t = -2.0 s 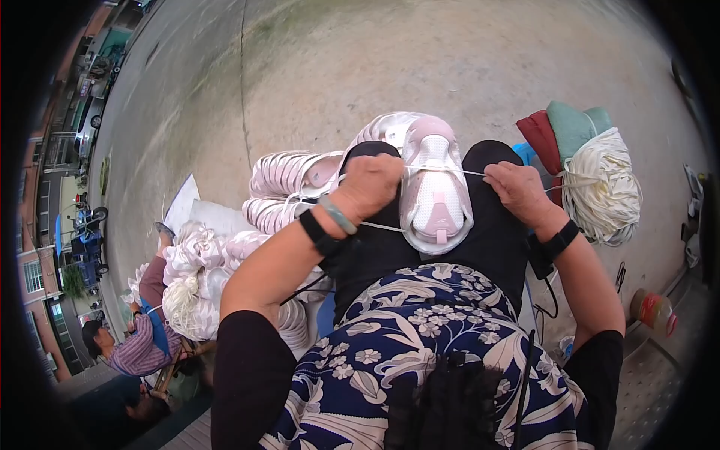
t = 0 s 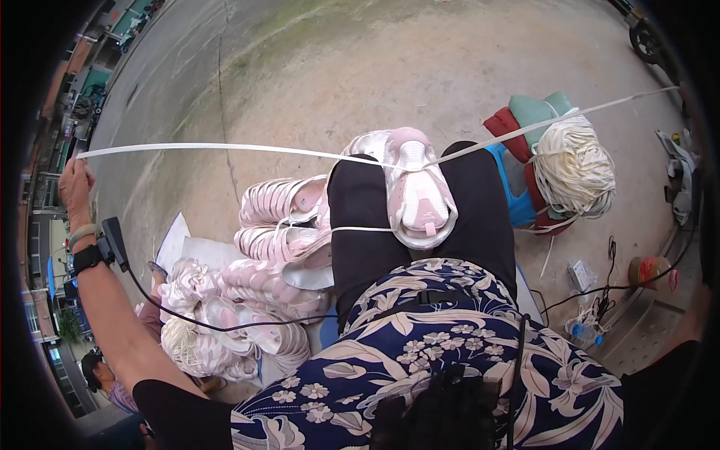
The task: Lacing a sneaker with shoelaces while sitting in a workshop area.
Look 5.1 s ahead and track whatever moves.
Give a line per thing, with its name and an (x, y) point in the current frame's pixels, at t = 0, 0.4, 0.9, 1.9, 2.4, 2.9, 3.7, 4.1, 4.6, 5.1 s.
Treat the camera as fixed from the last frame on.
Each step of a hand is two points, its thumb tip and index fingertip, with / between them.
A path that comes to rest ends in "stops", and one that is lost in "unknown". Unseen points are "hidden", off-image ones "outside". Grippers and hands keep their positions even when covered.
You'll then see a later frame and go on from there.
left hand: (80, 159)/(87, 162) (164, 160)/(166, 175) (384, 169)/(385, 178) (390, 180)/(392, 181) (392, 182)/(393, 186) (389, 170)/(389, 173) (397, 170)/(394, 173) (401, 169)/(395, 172) (411, 193)/(395, 163) (402, 193)/(395, 181)

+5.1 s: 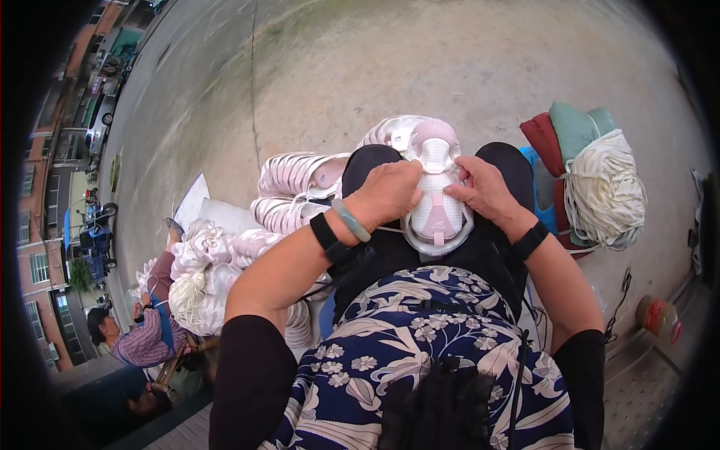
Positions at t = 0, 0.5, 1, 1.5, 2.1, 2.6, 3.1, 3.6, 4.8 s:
white flat shoelace: (436, 172) (436, 173) (433, 179) (433, 179) (426, 176) (449, 182) (449, 188) (436, 186) (435, 192)
left hand: (419, 191)/(413, 177) (415, 180)/(413, 173) (414, 187)/(409, 181) (420, 186)/(417, 179) (421, 181)/(422, 180) (424, 185)/(422, 160) (429, 175)/(432, 167) (414, 179)/(411, 178) (417, 183)/(413, 173)
right hand: (449, 190)/(458, 170) (451, 182)/(454, 177) (443, 190)/(452, 165) (435, 188)/(443, 157) (432, 186)/(435, 183) (525, 258)/(536, 264) (531, 248)/(534, 236) (477, 246)/(484, 249) (534, 265)/(535, 257)

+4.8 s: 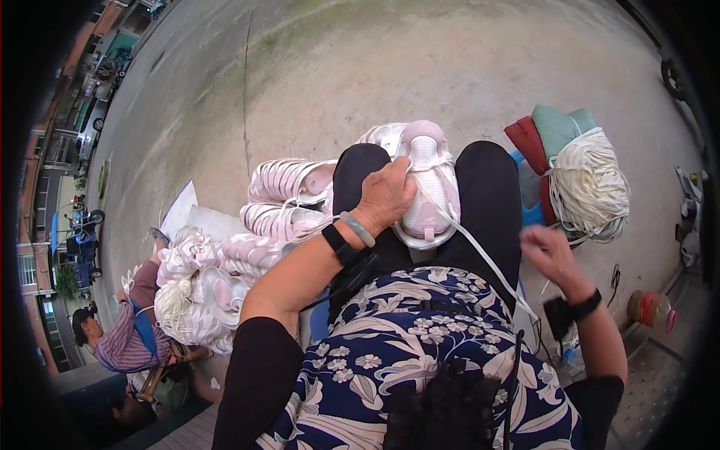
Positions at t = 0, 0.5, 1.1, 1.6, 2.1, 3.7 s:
left hand: (409, 178)/(406, 169) (407, 177)/(401, 169) (410, 177)/(402, 175) (410, 175)/(402, 177) (435, 175)/(417, 137) (296, 239)/(290, 244)
right hand: (526, 252)/(526, 245) (457, 248)/(469, 241) (452, 251)/(466, 251) (436, 281)/(455, 278) (435, 193)/(441, 155) (448, 192)/(456, 166)

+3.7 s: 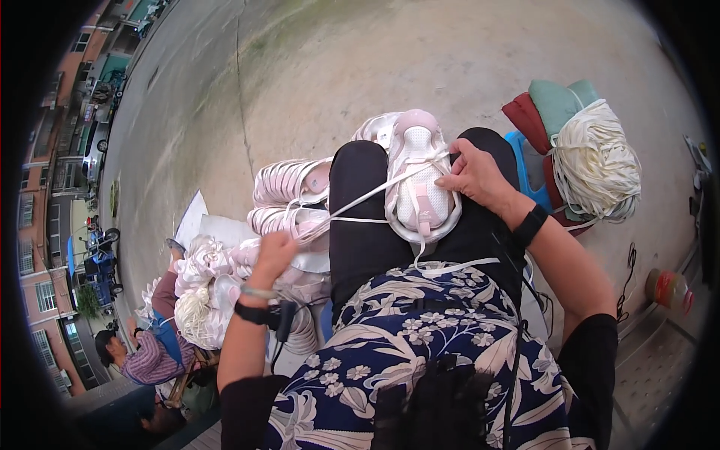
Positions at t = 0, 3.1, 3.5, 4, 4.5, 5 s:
white flat shoelace: (417, 170) (387, 204) (406, 156) (398, 161) (394, 161) (433, 174)
left hand: (297, 243)/(291, 248) (276, 169)/(302, 161) (393, 160)/(406, 169) (384, 162)/(399, 182) (386, 161)/(397, 187) (443, 207)/(453, 180)
right hand: (441, 184)/(449, 155) (668, 131)/(657, 106) (414, 161)/(401, 159) (402, 168)/(385, 163) (401, 166)/(389, 161) (463, 128)/(441, 132)

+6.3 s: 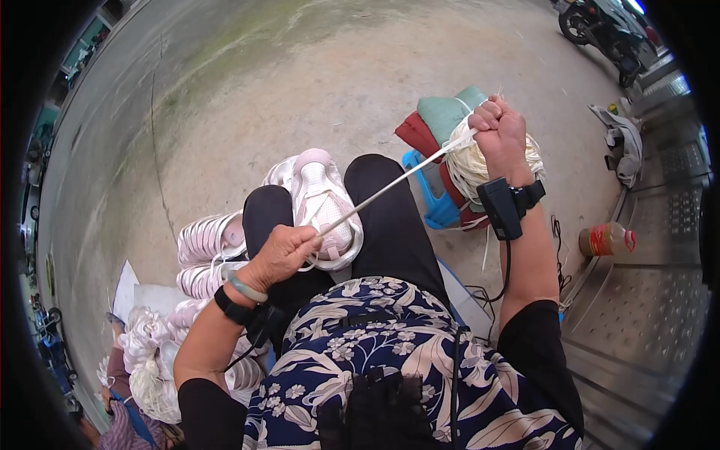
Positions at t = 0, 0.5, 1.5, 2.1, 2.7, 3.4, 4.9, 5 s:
white flat shoelace: (351, 214) (377, 238) (315, 208) (312, 211) (313, 206) (318, 205) (328, 212) (329, 212)
left hand: (321, 241)/(318, 249) (375, 271)/(357, 271) (385, 264)/(370, 266) (388, 265)/(373, 265) (391, 268)/(378, 267) (381, 280)/(371, 278) (360, 275)/(349, 278) (360, 273)/(349, 277)
right hand: (494, 94)/(494, 96) (332, 185)/(339, 179) (319, 200)/(320, 199) (314, 181)/(317, 178) (302, 169)/(311, 171) (326, 186)/(327, 176) (338, 176)/(342, 175) (327, 168)/(336, 171)

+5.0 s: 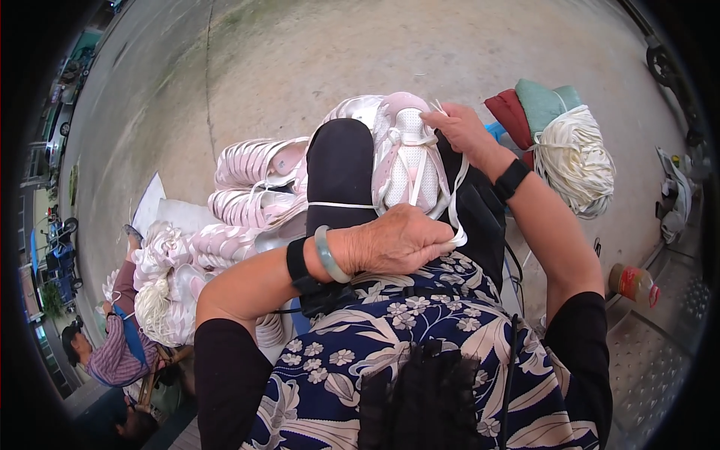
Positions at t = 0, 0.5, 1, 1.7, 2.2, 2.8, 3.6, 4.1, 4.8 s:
white flat shoelace: (421, 169) (424, 174) (427, 174) (424, 174) (423, 174) (427, 178) (432, 172) (433, 188) (426, 155)
left hand: (445, 249)/(429, 249) (469, 296)/(438, 297) (492, 299)/(457, 294) (485, 300)/(457, 290) (500, 306)/(463, 310) (506, 306)/(488, 297) (506, 304)/(492, 297) (491, 313)/(496, 303) (313, 241)/(315, 249)
right hand: (424, 119)/(431, 125) (411, 125)/(424, 118) (423, 133)/(432, 128) (441, 139)/(446, 142) (413, 127)/(427, 130) (445, 202)/(438, 183) (440, 179)/(438, 179) (406, 161)/(412, 158) (576, 193)/(571, 192)

